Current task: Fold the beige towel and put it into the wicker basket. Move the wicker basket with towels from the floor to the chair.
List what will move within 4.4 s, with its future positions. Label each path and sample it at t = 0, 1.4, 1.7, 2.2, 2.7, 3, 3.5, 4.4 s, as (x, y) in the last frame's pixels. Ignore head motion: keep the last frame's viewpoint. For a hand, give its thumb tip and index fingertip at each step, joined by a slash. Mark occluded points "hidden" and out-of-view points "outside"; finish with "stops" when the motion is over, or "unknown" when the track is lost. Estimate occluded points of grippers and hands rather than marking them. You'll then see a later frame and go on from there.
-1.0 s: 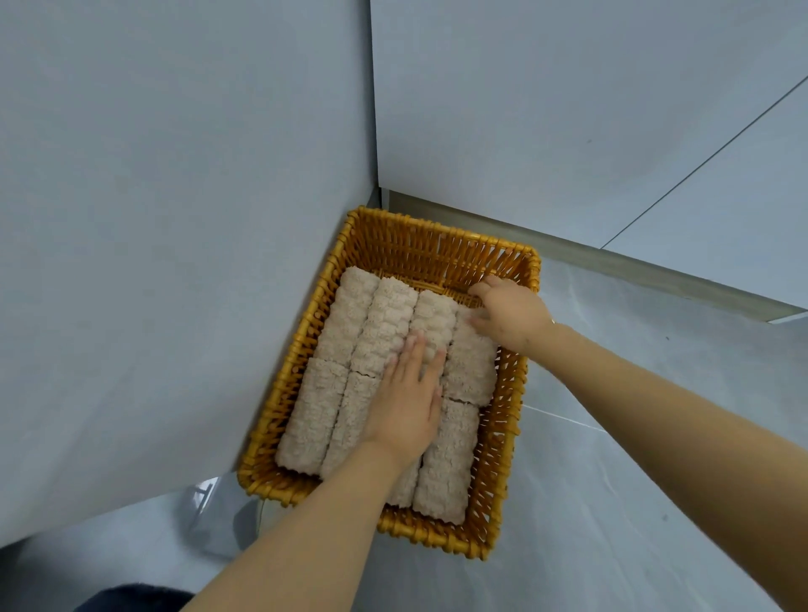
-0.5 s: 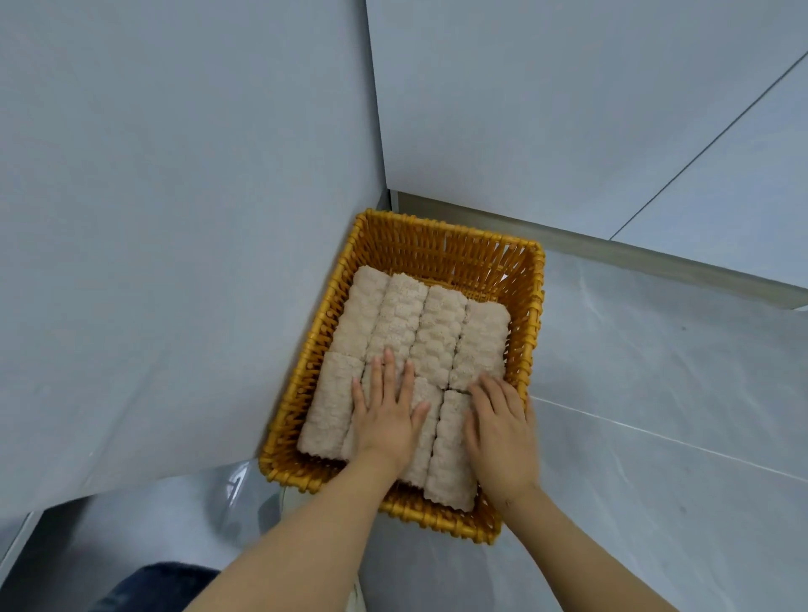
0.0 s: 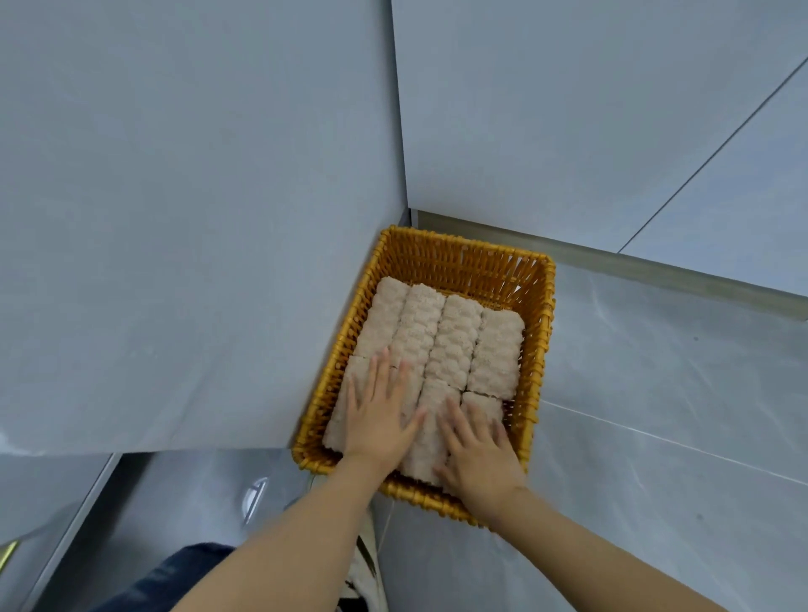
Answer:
left hand: (426, 404)/(400, 357) (40, 499)/(115, 445) outside outside unknown
right hand: (433, 453)/(441, 407) (221, 441)/(178, 416) outside outside unknown

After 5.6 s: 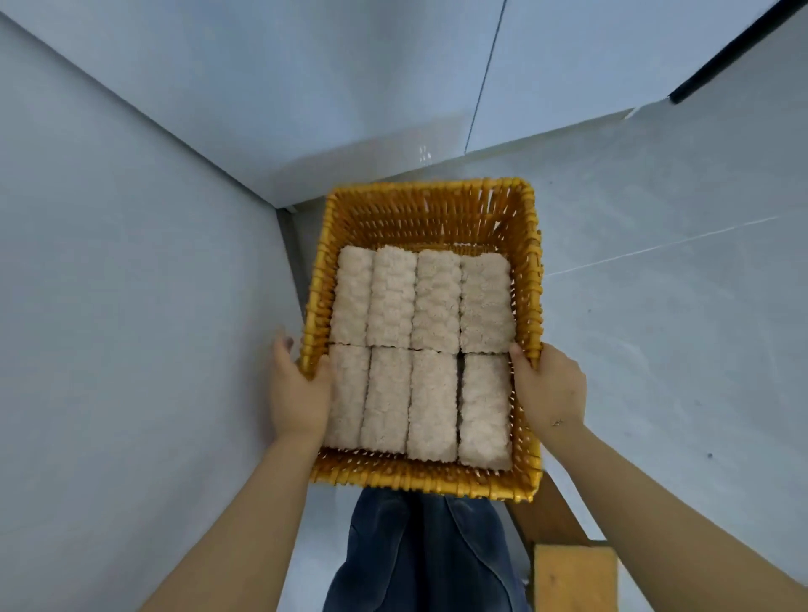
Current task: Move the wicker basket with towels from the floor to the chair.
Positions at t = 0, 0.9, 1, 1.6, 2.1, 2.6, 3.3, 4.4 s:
wicker basket of beige towels: (423, 338) hidden hidden hidden hidden hidden hidden outside

